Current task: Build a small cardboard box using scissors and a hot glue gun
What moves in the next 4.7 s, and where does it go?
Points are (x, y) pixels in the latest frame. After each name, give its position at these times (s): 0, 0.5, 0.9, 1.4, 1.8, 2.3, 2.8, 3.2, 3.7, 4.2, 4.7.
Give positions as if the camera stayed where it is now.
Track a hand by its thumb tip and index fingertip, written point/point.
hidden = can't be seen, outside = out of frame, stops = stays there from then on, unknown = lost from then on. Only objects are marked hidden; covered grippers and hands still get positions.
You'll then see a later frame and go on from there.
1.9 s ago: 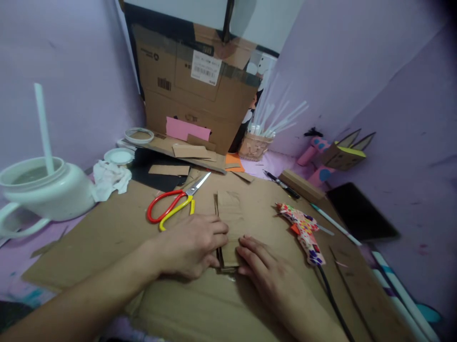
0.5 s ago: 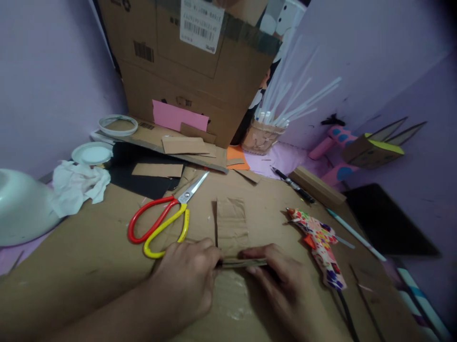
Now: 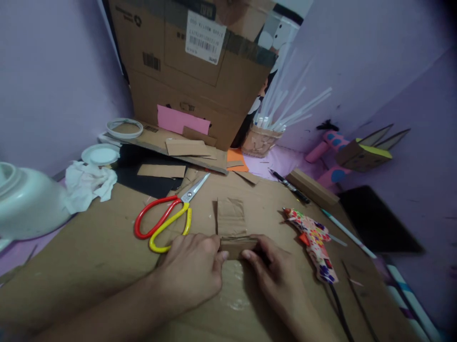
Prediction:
creased cardboard strip: (233, 228) (238, 237) (242, 249) (239, 249) (246, 262) (243, 269) (239, 284) (250, 292) (258, 298) (252, 304) (242, 271)
creased cardboard strip: hidden hidden hidden hidden (255, 313) (231, 309) (270, 307) hidden hidden hidden (245, 330)
left hand: (221, 252)/(214, 258) (219, 266)/(226, 255) (233, 249)/(222, 239) (211, 227)/(232, 224) (226, 217)/(244, 219) (237, 216)/(239, 201) (247, 230)/(251, 218) (250, 232)/(250, 230) (261, 239)/(254, 236) (261, 259)/(258, 236) unknown
right hand: (247, 248)/(248, 258) (257, 267)/(248, 261) (264, 300)/(238, 280) (305, 245)/(294, 232) (279, 250)/(252, 254) (252, 287)/(253, 252) (262, 234)/(256, 251) (266, 245)/(245, 243) (271, 241)/(255, 231) (271, 238)/(252, 232) (255, 311)/(243, 305)

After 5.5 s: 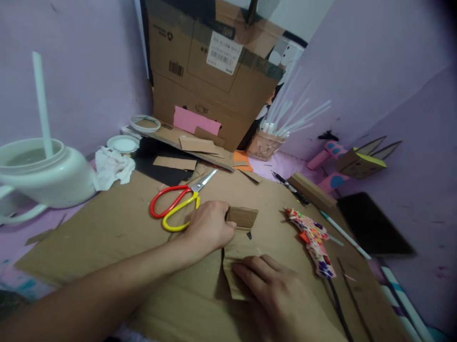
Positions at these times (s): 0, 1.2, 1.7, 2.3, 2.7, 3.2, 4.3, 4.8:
creased cardboard strip: (241, 249) (234, 243) (233, 243) (234, 242) (235, 238) (209, 193) stops
creased cardboard strip: hidden hidden hidden hidden (244, 276) (247, 257) (248, 248) (248, 243)
left hand: (232, 223)/(228, 223) (229, 268)/(230, 276) unknown
right hand: (250, 287)/(229, 275) (250, 265)/(247, 270) (248, 259)/(248, 257) (250, 258)/(253, 248) (268, 282)/(262, 277) (275, 305)/(261, 294) (260, 281)/(244, 276) (261, 272)/(248, 268)

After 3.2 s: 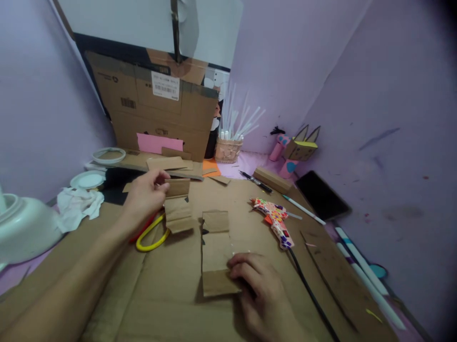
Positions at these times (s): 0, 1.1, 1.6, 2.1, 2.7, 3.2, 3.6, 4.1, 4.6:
creased cardboard strip: (218, 255) (219, 246) (219, 242) (219, 241) (220, 240) (223, 239) (226, 237) (215, 235) (214, 232)
left hand: (166, 180)/(168, 179) (210, 280)/(223, 282) (210, 255)/(216, 272) (206, 258)/(214, 255) (206, 253)/(202, 248) (209, 254)/(206, 248) (225, 255)/(217, 227) (210, 230)/(210, 237) (210, 233)/(207, 237)
right hand: (246, 289)/(230, 282) (230, 272)/(219, 273) (230, 264)/(220, 264) (223, 258)/(228, 248) (232, 261)/(232, 238) (223, 256)/(224, 232) (223, 253)/(219, 235) (216, 272)/(232, 239) (218, 264)/(221, 260)

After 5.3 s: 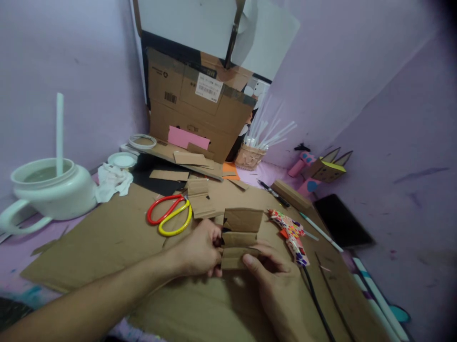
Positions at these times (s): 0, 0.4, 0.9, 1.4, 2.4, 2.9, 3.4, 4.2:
creased cardboard strip: (240, 239) (245, 243) (248, 241) (246, 247) (241, 253) (247, 247) (250, 249) (246, 257)
left hand: (235, 262)/(238, 268) (235, 264)/(239, 267) (246, 253)/(230, 253) (252, 255)/(247, 242) (233, 245)/(250, 243) (246, 239)/(241, 238) (250, 242)/(240, 250) (231, 257)/(227, 263)
right hand: (243, 255)/(244, 253) (247, 251)/(266, 262) (247, 250)/(255, 238) (248, 249)/(244, 252) (248, 251)/(241, 241) (243, 246)/(248, 250) (243, 249)/(243, 257) (256, 267)/(244, 252)

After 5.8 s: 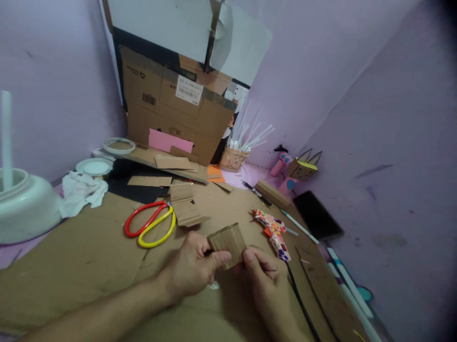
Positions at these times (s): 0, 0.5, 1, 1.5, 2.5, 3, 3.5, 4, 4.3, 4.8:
creased cardboard strip: (228, 246) (230, 241) (228, 248) (232, 252) (232, 256) (228, 252) (230, 255) (235, 260) (237, 256) (238, 256)
left hand: (233, 253)/(217, 275) (220, 248)/(223, 218) (220, 266)/(228, 226) (240, 288)/(226, 228) (233, 253)/(227, 234) (227, 243)/(221, 243) (235, 253)/(220, 262) (226, 258)/(227, 259) (242, 263)/(226, 265) (230, 251)/(227, 256)
right hand: (244, 249)/(240, 276) (244, 243)/(243, 260) (241, 243)/(237, 260) (244, 247)/(239, 247) (250, 244)/(229, 237) (233, 253)/(231, 245) (232, 254)/(236, 254) (229, 261)/(230, 258) (234, 260)/(230, 258) (229, 259)/(229, 262)

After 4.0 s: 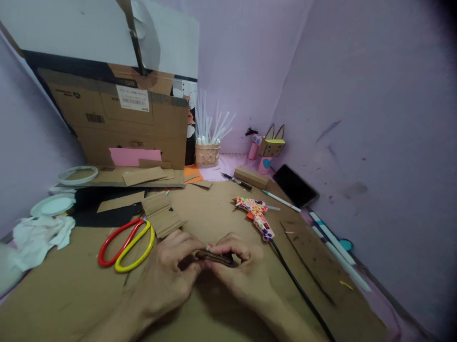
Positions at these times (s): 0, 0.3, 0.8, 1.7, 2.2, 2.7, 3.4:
creased cardboard strip: (214, 257) (211, 253) (213, 253) (218, 254) (224, 251) stops
red and yellow scissors: (137, 229) (137, 229) (137, 229) (130, 225) (153, 259) (175, 265) (176, 265)
left hand: (204, 259)/(207, 259) (216, 259)/(205, 266) (203, 251)/(202, 256) (135, 228)/(133, 219) (145, 259)/(163, 237) (156, 281)/(178, 246) (153, 281)/(179, 244)
right hand: (206, 261)/(206, 257) (207, 258)/(205, 257) (205, 259)/(209, 261) (209, 258)/(211, 258) (215, 254)/(216, 252) (217, 261)/(216, 258) (218, 263)/(222, 264)

